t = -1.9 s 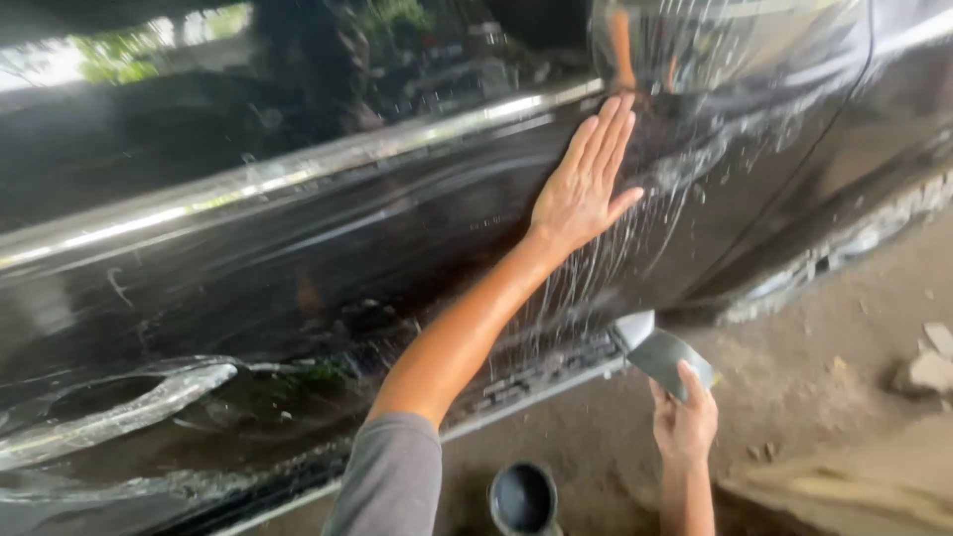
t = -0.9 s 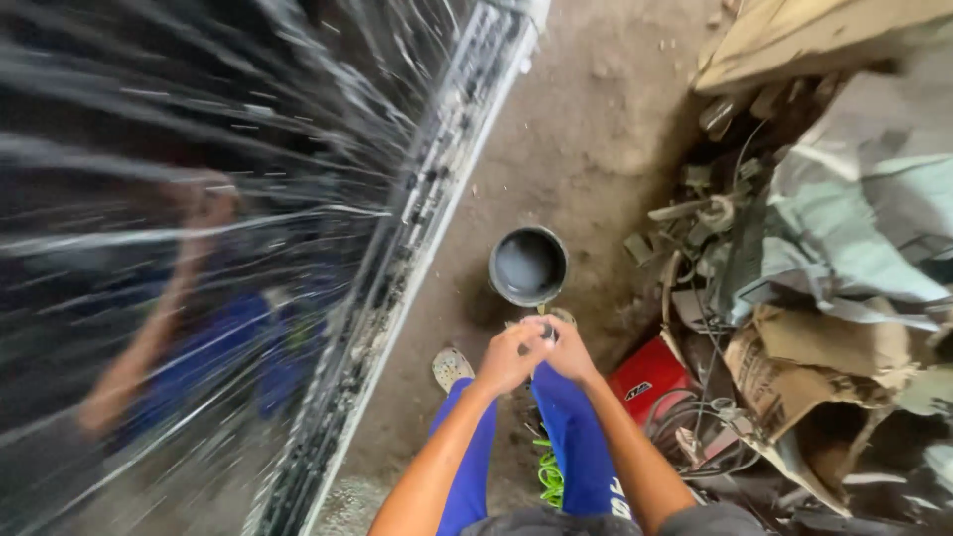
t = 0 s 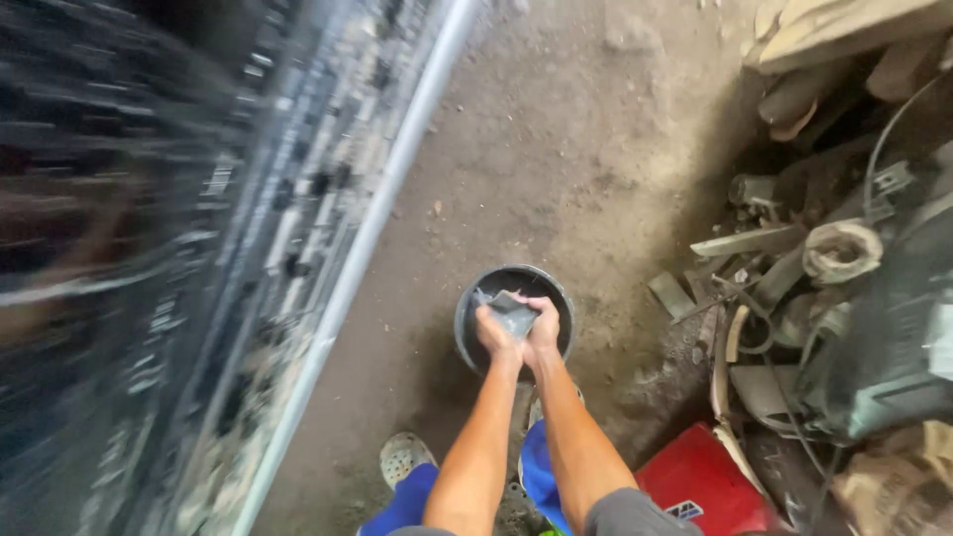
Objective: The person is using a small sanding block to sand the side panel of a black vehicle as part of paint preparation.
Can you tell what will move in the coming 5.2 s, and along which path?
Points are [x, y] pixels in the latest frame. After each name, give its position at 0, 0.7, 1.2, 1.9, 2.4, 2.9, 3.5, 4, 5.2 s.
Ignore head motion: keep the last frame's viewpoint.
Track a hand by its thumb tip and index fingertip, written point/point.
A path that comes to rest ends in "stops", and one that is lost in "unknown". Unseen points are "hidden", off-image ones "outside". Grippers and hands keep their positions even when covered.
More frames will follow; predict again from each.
gray sandpaper-wrapped sanding block: [514, 313] outside outside hidden outside hidden hidden hidden hidden
left hand: [482, 304]/[507, 296] outside unknown
right hand: [532, 299]/[515, 295] outside unknown

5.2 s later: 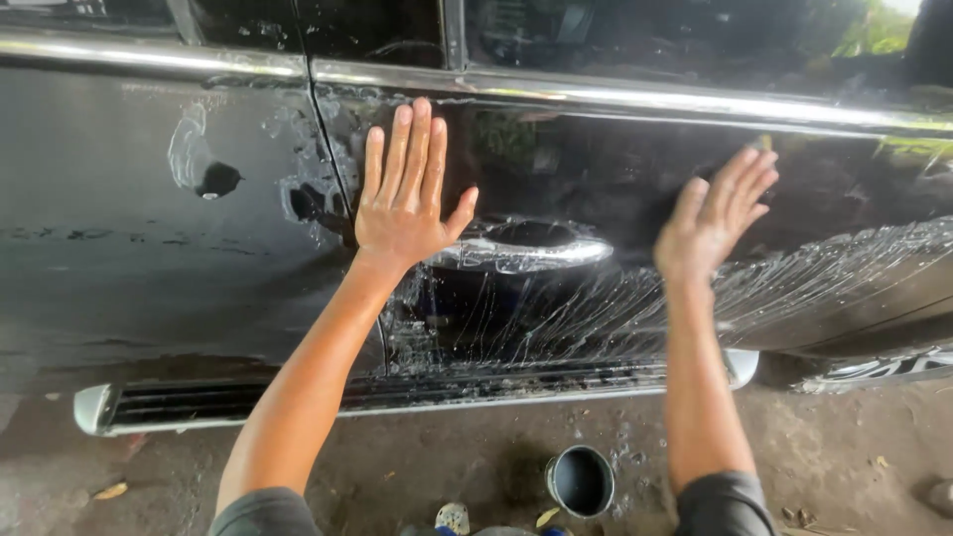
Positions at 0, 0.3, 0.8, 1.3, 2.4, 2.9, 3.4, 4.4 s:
gray sandpaper-wrapped sanding block: [743, 173] [603, 146] [669, 177] [573, 184] [421, 111] [451, 137] [430, 185] [717, 175]
left hand: [469, 182]/[435, 115] [434, 235]/[424, 204] [433, 179]/[383, 122] [375, 163]/[344, 113] [369, 173]/[342, 125] [364, 171]/[335, 125] [367, 180]/[333, 128] [374, 174]/[326, 125]
right hand: [686, 174]/[731, 138] [584, 197]/[596, 145] [618, 209]/[627, 166] [540, 223]/[526, 177] [424, 176]/[401, 109] [431, 199]/[405, 140] [406, 218]/[381, 168] [672, 191]/[698, 146]

